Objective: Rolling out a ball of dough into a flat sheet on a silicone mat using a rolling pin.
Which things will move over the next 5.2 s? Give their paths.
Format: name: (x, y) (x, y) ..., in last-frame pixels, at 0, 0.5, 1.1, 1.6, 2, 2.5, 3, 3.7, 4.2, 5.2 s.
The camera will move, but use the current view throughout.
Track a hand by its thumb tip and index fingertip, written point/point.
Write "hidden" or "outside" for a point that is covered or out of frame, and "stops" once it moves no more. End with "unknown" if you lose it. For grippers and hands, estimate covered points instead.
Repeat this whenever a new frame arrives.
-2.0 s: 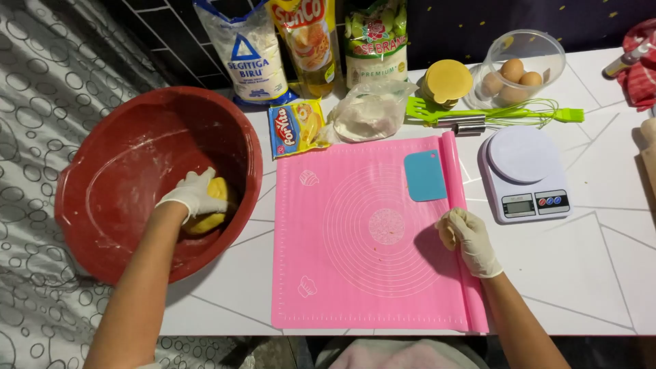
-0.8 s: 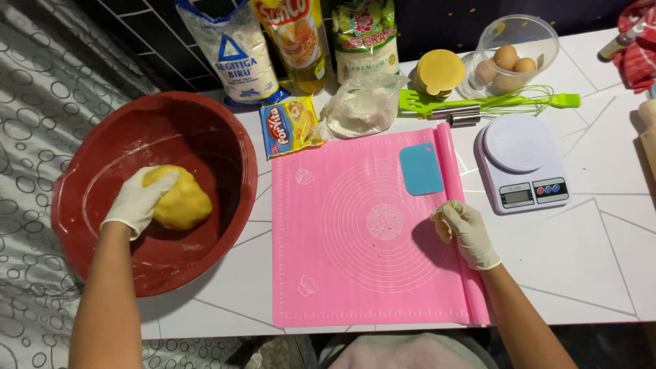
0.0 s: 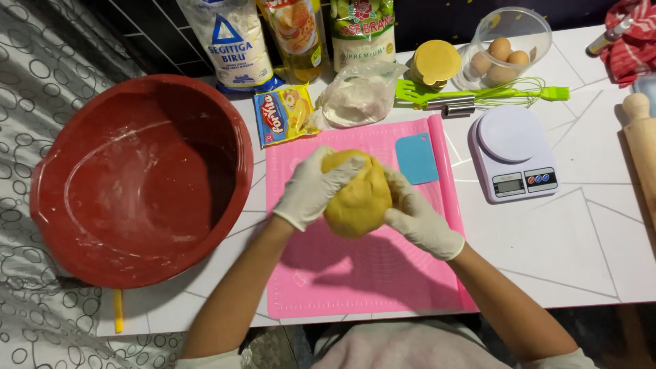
yellow dough: (356, 195) (370, 207) (367, 209) (368, 209) (374, 203) (373, 207) (364, 208) (372, 209) (373, 200) (371, 207)
left hand: (366, 162)/(348, 167) (350, 181)/(345, 166) (349, 240)/(336, 209) (355, 228)/(344, 202) (375, 189)/(365, 163) (358, 191)/(359, 165) (335, 210)/(328, 182) (334, 212)/(330, 184) (384, 204)/(366, 175) (368, 253)/(345, 232)
right hand: (379, 215)/(373, 160) (398, 182)/(396, 165) (359, 183)/(350, 174) (375, 176)/(362, 169) (365, 182)/(362, 165) (376, 186)/(369, 165) (346, 202)/(349, 170) (387, 171)/(367, 160) (367, 215)/(365, 176) (351, 179)/(367, 181)

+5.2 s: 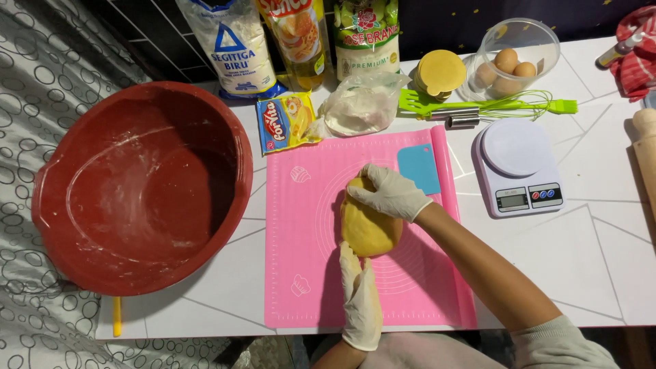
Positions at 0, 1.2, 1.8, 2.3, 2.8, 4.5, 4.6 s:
blue plastic dough scraper: (419, 169) (419, 169) (419, 169) (419, 169) (416, 166) (466, 159) (466, 159)
wooden rolling pin: (649, 166) (649, 166) (649, 166) (649, 166) (649, 166) (649, 166) outside
left hand: (366, 264)/(344, 242) (344, 210)/(339, 196) (357, 191)/(348, 170) (347, 192)/(338, 166) (388, 220)/(380, 185) (366, 209)/(366, 179) (359, 206)/(362, 180)
right hand: (350, 189)/(367, 190) (383, 210)/(387, 197) (366, 201)/(359, 169) (377, 184)/(364, 166) (408, 184)/(426, 162) (647, 240)/(631, 234) (647, 225)/(645, 238)

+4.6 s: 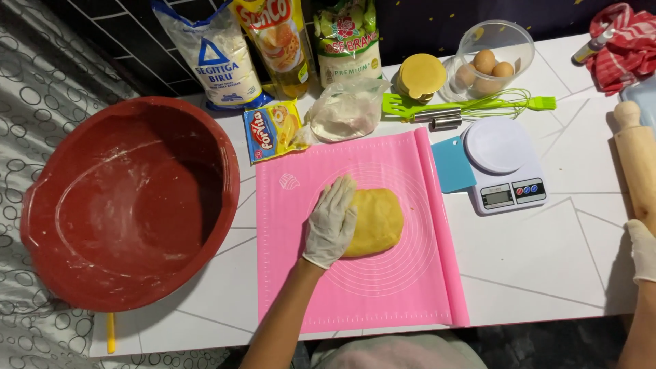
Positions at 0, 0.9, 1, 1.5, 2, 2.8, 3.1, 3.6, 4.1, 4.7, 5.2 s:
wooden rolling pin: (641, 179) (374, 207) (371, 206) (367, 195) (375, 228) (374, 224) (369, 197) (373, 241) (368, 192) (373, 230) (366, 185)
left hand: (352, 208)/(354, 183) (333, 199)/(326, 190) (332, 197)/(320, 205) (325, 176)/(319, 162) (333, 236)/(320, 203) (325, 200)/(315, 182) (319, 154)/(312, 147) (344, 244)/(328, 212) (336, 154)/(314, 127) (349, 238)/(326, 203) (336, 149)/(310, 122)
right hand: (638, 215)/(638, 228) (402, 216)/(399, 190) (407, 195)/(410, 188) (395, 167)/(414, 186) (405, 231)/(408, 196) (394, 201)/(399, 178) (386, 151)/(394, 141) (401, 243)/(410, 207) (383, 151)/(391, 134) (393, 236)/(399, 197) (372, 149)/(391, 123)

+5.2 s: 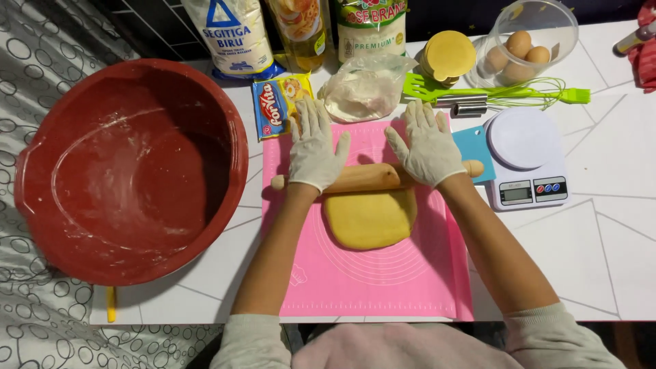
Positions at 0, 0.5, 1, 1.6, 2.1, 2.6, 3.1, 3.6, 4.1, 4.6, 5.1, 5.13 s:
wooden rolling pin: (375, 176) (380, 240) (376, 184) (379, 242) (374, 189) (376, 217) (373, 177) (377, 209) (375, 217) (377, 209) (374, 214) (374, 214)
left hand: (347, 137)/(320, 105) (364, 272)/(342, 222) (349, 148)/(321, 117) (367, 263)/(337, 221) (348, 157)/(324, 126) (354, 216)/(327, 178) (349, 145)/(325, 118) (356, 205)/(337, 172) (318, 172)/(307, 154) (290, 201)/(285, 217) (272, 175)/(285, 180) (280, 180)/(290, 185)
right hand: (385, 139)/(407, 112) (402, 257)/(418, 216) (382, 144)/(407, 117) (396, 259)/(416, 219) (379, 150)/(400, 123) (388, 214)/(402, 176) (376, 138)/(387, 141) (391, 206)/(407, 174) (428, 156)/(426, 166) (458, 184)/(460, 206) (474, 157)/(451, 169) (469, 159)/(449, 170)

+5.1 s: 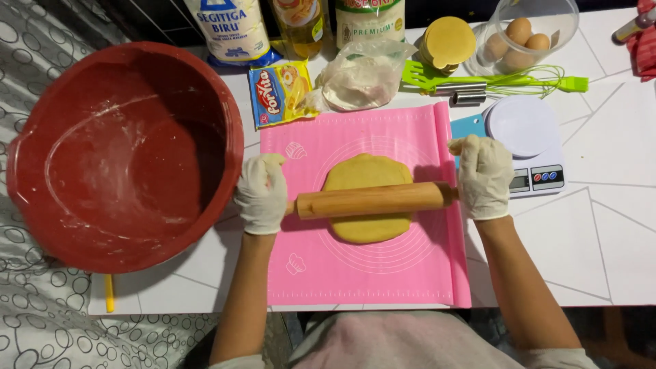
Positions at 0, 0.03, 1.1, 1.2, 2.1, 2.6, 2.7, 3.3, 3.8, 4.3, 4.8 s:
wooden rolling pin: (373, 200) (374, 200) (374, 204) (373, 189) (374, 216) (373, 204) (372, 222) (373, 175) (375, 227) (371, 155) (375, 189)
left hand: (270, 160)/(283, 165) (279, 165)/(289, 170) (295, 179)/(287, 154) (294, 158)/(283, 133) (307, 213)/(293, 178) (322, 193)/(302, 156) (325, 224)/(302, 181) (322, 148)/(294, 120) (331, 233)/(309, 194) (326, 118)/(301, 86) (339, 190)/(314, 145)
right hand: (474, 141)/(451, 154) (470, 143)/(449, 156) (458, 160)/(460, 135) (458, 135)/(457, 116) (447, 188)/(447, 157) (430, 177)/(437, 145) (432, 214)/(438, 175) (424, 125)/(435, 102) (432, 225)/(440, 187) (408, 123)/(416, 81) (413, 184)/(417, 145)

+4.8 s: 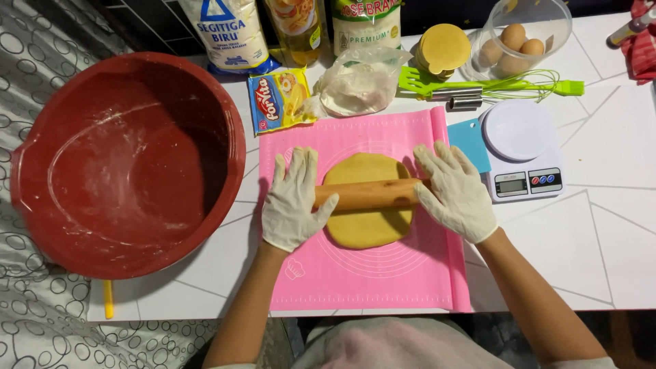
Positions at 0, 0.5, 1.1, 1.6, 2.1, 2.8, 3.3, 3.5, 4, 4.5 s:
wooden rolling pin: (374, 195) (372, 169) (376, 180) (375, 201) (374, 235) (376, 212) (377, 237) (376, 208) (374, 190) (376, 224)
left hand: (339, 195)/(314, 150) (335, 150)/(309, 118) (329, 151)/(316, 126) (347, 191)/(331, 156) (339, 220)/(338, 196) (347, 186)/(327, 152) (357, 240)/(336, 199) (353, 185)/(334, 146) (349, 153)/(325, 115) (360, 231)/(346, 191)
right hand: (412, 189)/(416, 150) (402, 142)/(411, 122) (405, 150)/(413, 137) (391, 196)/(399, 167) (407, 224)/(406, 198) (388, 186)/(398, 152) (391, 241)/(406, 198) (388, 183)/(401, 145) (392, 143)/(399, 117) (388, 234)/(400, 192)

